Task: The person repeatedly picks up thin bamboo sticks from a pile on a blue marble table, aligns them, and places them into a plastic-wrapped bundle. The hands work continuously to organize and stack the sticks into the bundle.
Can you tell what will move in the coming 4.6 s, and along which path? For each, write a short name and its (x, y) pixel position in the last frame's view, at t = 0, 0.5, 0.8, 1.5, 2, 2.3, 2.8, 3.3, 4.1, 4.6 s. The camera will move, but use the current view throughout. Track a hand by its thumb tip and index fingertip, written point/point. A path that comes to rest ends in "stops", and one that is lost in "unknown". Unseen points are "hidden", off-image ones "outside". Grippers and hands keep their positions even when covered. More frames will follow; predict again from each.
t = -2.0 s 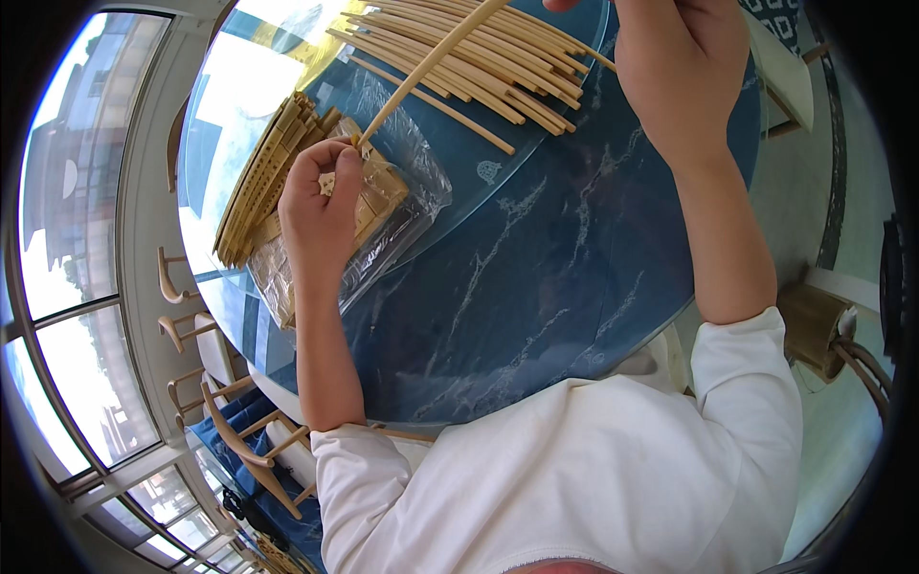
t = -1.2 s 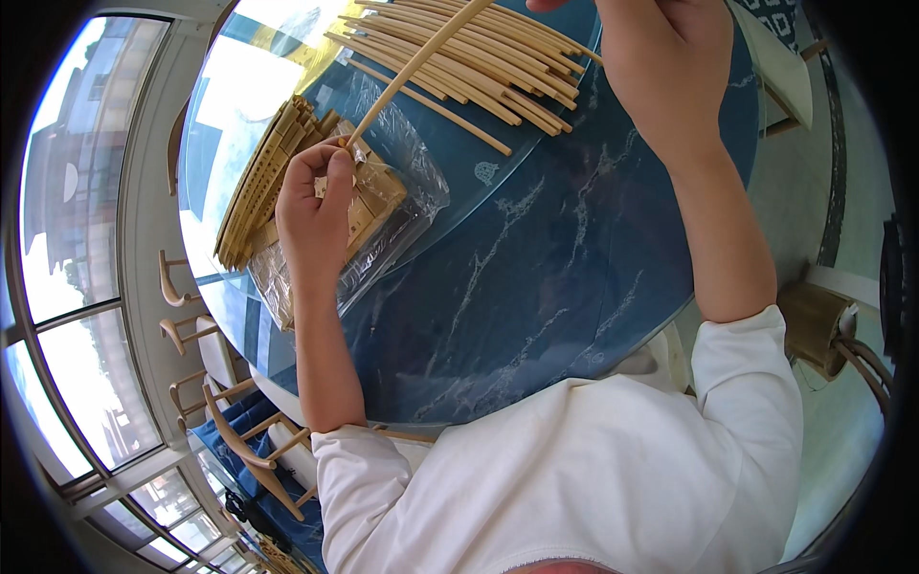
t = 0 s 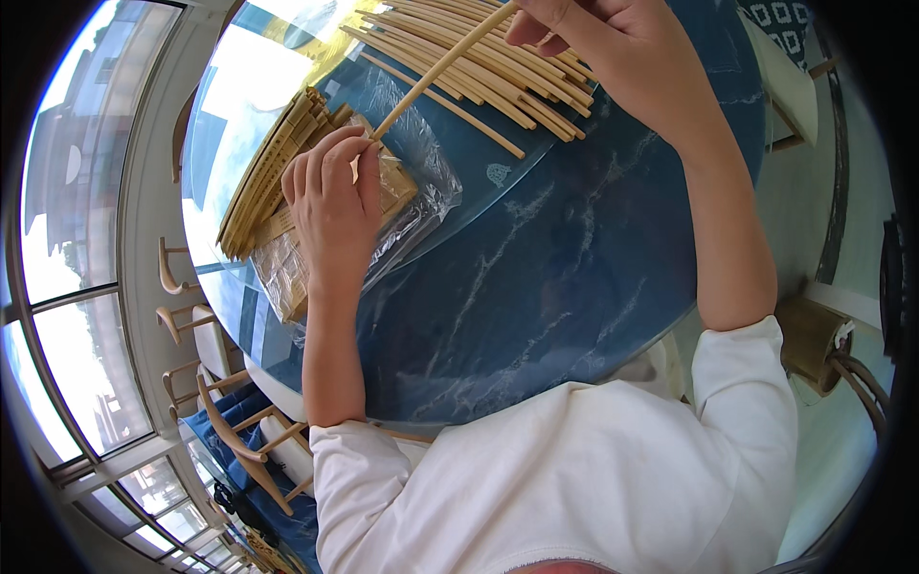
bamboo chopstick: (442, 65) (446, 96) (451, 88) (445, 105) (438, 129) (442, 138) (435, 158) hidden hidden hidden
bamboo chopstick: (447, 103) (447, 103) (447, 103) (447, 103) (447, 103) (447, 103) (447, 103) (441, 78) (490, 54) (464, 59)
printed brown paper sleeve: (356, 166) (298, 233) (293, 214) (306, 210) (338, 226) (334, 235) (332, 229) (310, 252) (295, 263) (285, 273)
left hand: (373, 150)/(363, 144) (397, 148)/(384, 142) (396, 143)/(378, 140) (418, 143)/(399, 134) (456, 164)/(439, 148) (448, 161)/(431, 147) (454, 167)/(427, 144) (420, 195)/(392, 156) (365, 177)/(358, 174) (345, 177)/(333, 180)
right hand: outside/(531, 17) (517, 27)/(540, 45) (551, 19)/(539, 19) (493, 78)/(498, 90) (460, 144)/(451, 129) (460, 139)/(454, 128) (474, 113)/(469, 98) (496, 75)/(512, 69) outside outside

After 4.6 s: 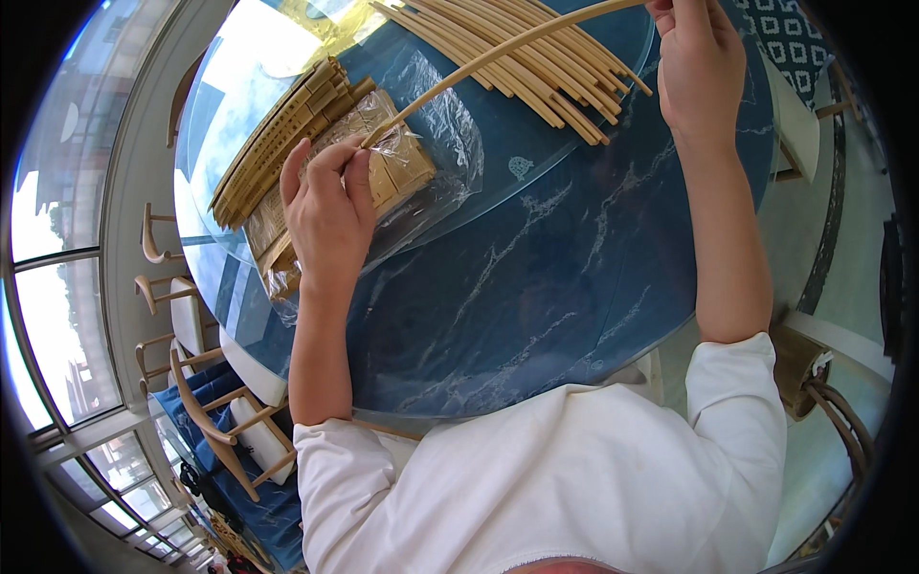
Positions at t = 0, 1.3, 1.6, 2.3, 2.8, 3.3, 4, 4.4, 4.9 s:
bamboo chopstick: (503, 50) (459, 76) (448, 91) (419, 122) (412, 161) (423, 148) (409, 166) (407, 174) (415, 180)
printed brown paper sleeve: (284, 244) (287, 226) (296, 223) (299, 215) (320, 212) (349, 188) (325, 215) (322, 215) (329, 221)
left hand: (362, 150)/(349, 151) (390, 151)/(361, 105) (386, 158)/(371, 113) (386, 168)/(375, 108) (416, 174)/(409, 113) (411, 190)/(379, 152) (425, 191)/(421, 181) (425, 179)/(419, 188) (429, 181)/(423, 180)
right hand: outside (552, 20)/(526, 33) (558, 23)/(539, 28) (544, 65)/(533, 69) (488, 134)/(491, 124) (492, 131)/(495, 123) (494, 137)/(499, 124) (482, 151)/(478, 138) (468, 161)/(470, 146)

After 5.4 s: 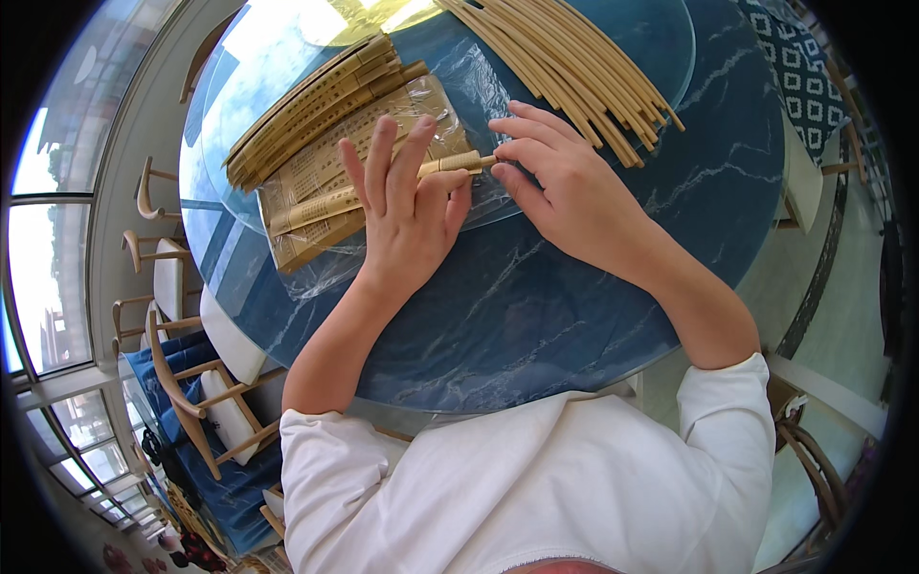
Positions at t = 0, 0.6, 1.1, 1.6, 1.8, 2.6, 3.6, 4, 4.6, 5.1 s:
printed brown paper sleeve: (356, 197) (354, 208) (355, 209) (354, 209) (355, 209) (359, 205) (332, 209) (332, 209) (332, 211) (350, 110)
left hand: (461, 178)/(451, 185) (459, 179)/(451, 183) (461, 182)/(455, 184) (459, 182)/(455, 184) (459, 182)/(455, 185) (468, 190)/(462, 189) (453, 198)/(426, 140) (439, 189)/(419, 139) (428, 190)/(422, 153) (347, 126)/(336, 102)
right hand: (500, 174)/(504, 151) (487, 202)/(482, 171) (485, 200)/(484, 179) (486, 200)/(489, 176) (487, 200)/(488, 175) (499, 180)/(493, 163) (475, 233)/(447, 158) (480, 230)/(450, 160) (488, 232)/(454, 159) (485, 230)/(455, 147)

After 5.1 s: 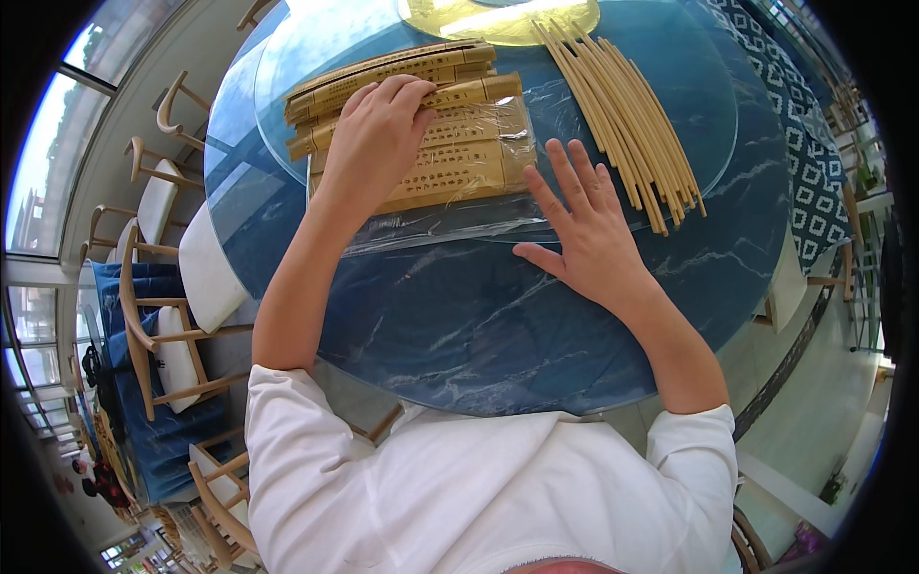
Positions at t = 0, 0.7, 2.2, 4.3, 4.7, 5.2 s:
printed brown paper sleeve: (438, 98) (418, 56) (409, 53) hidden hidden hidden
left hand: (429, 111)/(427, 85) (408, 72)/(409, 46) (405, 67)/(397, 46) (512, 204)/(500, 144) unknown
right hand: (517, 249)/(523, 167) (517, 247)/(523, 171) (515, 247)/(524, 173) (526, 183)/(528, 154) stops

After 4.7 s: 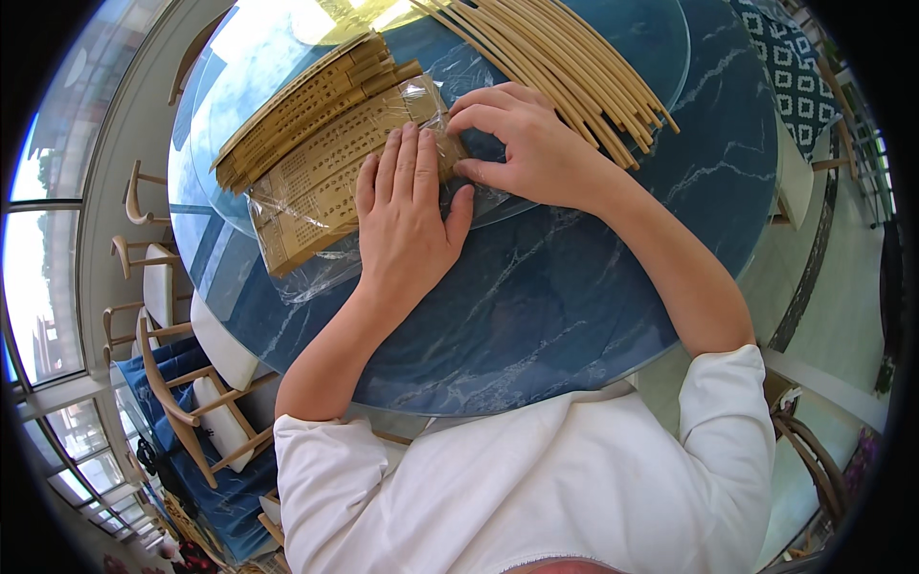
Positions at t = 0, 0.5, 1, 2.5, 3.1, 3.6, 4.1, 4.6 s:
printed brown paper sleeve: hidden hidden hidden hidden (468, 124) (543, 26) (488, 48) (441, 120)
right hand: (463, 164)/(459, 132) (465, 164)/(457, 132) (464, 164)/(456, 134) (460, 157)/(464, 148) (555, 67)/(552, 63) (639, 20)/(632, 18) (616, 46)/(617, 32) (569, 83)/(577, 71)

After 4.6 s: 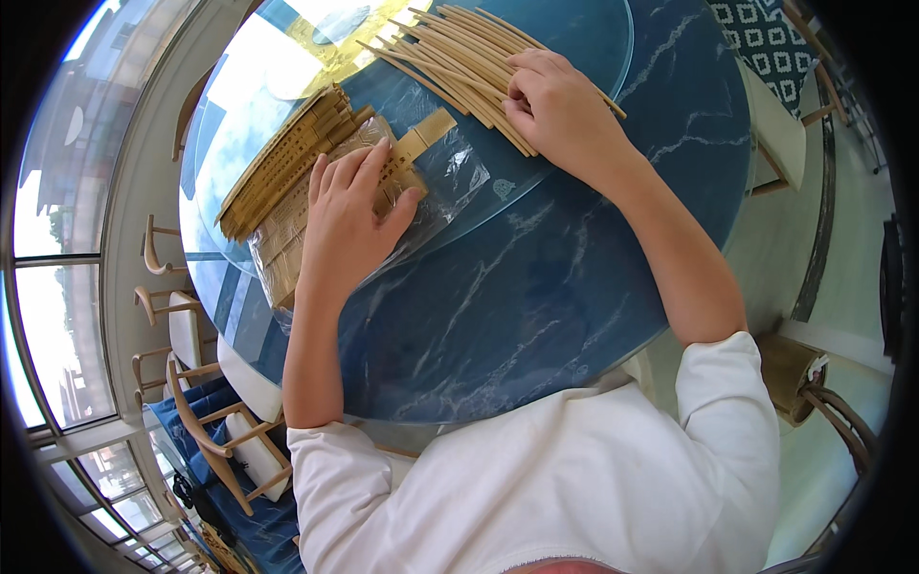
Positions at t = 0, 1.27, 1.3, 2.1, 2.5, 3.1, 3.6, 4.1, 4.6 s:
printed brown paper sleeve: (398, 155) (398, 126) (397, 127) (397, 129) (396, 129) (406, 130) stops
bamboo chopstick: (457, 76) (516, 49) (516, 49) (514, 51) (513, 53) (522, 55) (515, 54) (521, 57) (521, 58)
left hand: (408, 188)/(387, 141) (404, 136)/(406, 133) (405, 135)/(407, 133) (416, 136)/(408, 125) (415, 135)/(412, 129) (417, 142)/(417, 138) stops
right hand: (508, 94)/(515, 81) outside/(644, 10) outside/(644, 9) outside/(644, 11) outside/(648, 11) outside/(657, 7) stops

